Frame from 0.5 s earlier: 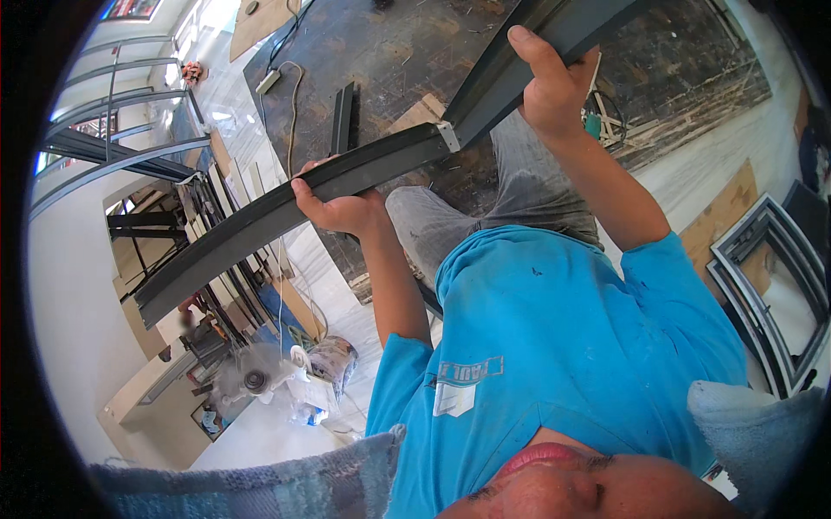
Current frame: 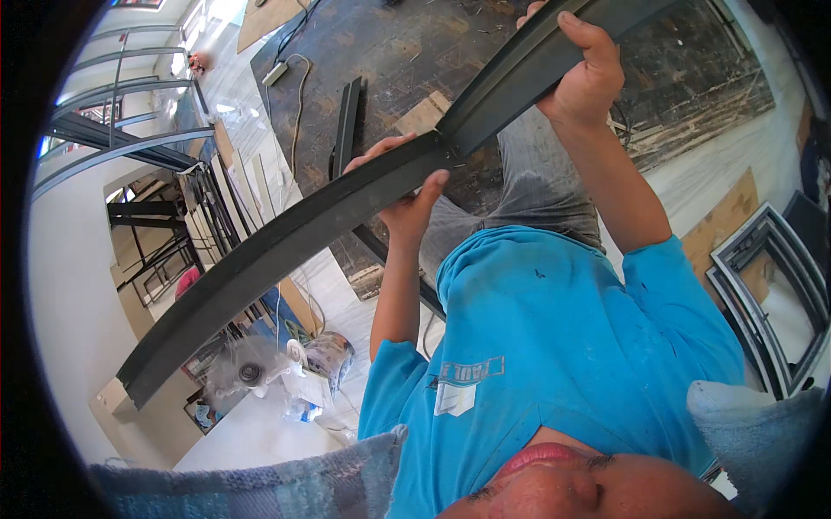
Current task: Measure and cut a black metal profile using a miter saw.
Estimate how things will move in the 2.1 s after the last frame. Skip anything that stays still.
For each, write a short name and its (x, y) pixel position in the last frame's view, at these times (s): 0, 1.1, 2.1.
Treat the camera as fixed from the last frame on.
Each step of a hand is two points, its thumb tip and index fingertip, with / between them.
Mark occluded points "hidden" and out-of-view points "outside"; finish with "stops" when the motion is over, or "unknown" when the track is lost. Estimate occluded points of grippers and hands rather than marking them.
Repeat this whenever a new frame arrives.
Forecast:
black metal profile with silver corner connector: (266, 254) (247, 272) (232, 340)
black mitered metal profile: (539, 58) (523, 69) (445, 72)
left hand: (442, 172)/(376, 145) (445, 181)/(413, 155) (382, 193)/(329, 185)
right hand: (566, 22)/(543, 9) (556, 32)/(534, 6) (461, 55)/(453, 39)

